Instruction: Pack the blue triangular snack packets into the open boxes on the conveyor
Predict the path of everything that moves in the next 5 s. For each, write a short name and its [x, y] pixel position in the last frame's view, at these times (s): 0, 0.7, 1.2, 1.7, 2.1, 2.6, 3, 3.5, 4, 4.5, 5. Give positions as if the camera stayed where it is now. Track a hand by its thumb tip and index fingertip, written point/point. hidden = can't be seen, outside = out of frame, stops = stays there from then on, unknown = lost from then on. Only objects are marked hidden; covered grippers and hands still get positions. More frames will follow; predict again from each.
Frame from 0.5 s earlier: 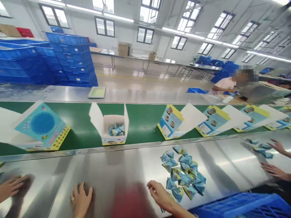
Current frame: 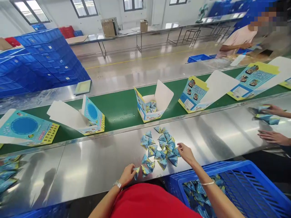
blue triangular snack packet: hidden [156, 130] [155, 124] [157, 129] [159, 131] [164, 132] [168, 135] [183, 148] [186, 144] [188, 134] [192, 135]
blue triangular snack packet: hidden hidden [164, 126] [171, 123] [173, 125] [176, 124] [182, 126] [193, 137] [192, 135] [191, 134] [192, 130]
left hand: [133, 169]/[135, 168] [156, 130]/[156, 130] [152, 123]/[152, 126] [157, 125]/[154, 130] [159, 129]/[157, 133] [163, 129]/[161, 133] [167, 133]/[165, 135] [182, 146]/[180, 146] [190, 144]/[184, 143] [191, 134]/[183, 132] [197, 133]/[187, 132]
right hand: [178, 146]/[175, 144] [169, 121]/[168, 122] [171, 115]/[173, 119] [173, 115]/[178, 122] [174, 117]/[179, 124] [177, 116]/[182, 123] [184, 120]/[188, 127] [196, 133]/[199, 139] unknown

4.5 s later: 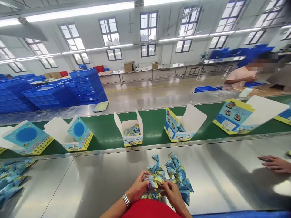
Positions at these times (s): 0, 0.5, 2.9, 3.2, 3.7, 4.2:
blue triangular snack packet: [150, 181] [157, 185] [161, 192] [159, 193] [154, 183] [164, 178]
blue triangular snack packet: [159, 181] [164, 176] [171, 178] [173, 181] [186, 185] [183, 178]
left hand: [150, 181]/[148, 175] [160, 182]/[156, 177] [169, 198]/[158, 193] [163, 199]/[158, 196] [154, 179]/[152, 189] [162, 171]/[161, 183]
right hand: [162, 180]/[163, 189] [161, 187]/[158, 174] [169, 181]/[169, 178] [174, 180]/[174, 179] [189, 180]/[191, 193] [183, 176]/[187, 182]

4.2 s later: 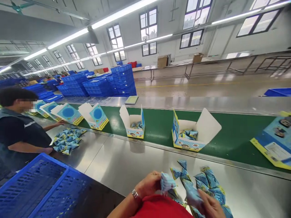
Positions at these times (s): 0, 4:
left hand: [165, 174]/[163, 185] [147, 186]/[144, 190]
right hand: [192, 192]/[196, 200] [244, 182]/[244, 184]

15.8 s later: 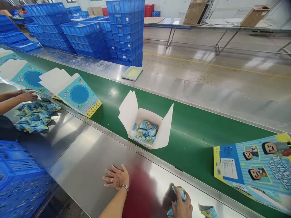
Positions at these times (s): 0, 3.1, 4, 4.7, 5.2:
left hand: [120, 164]/[110, 166] outside unknown

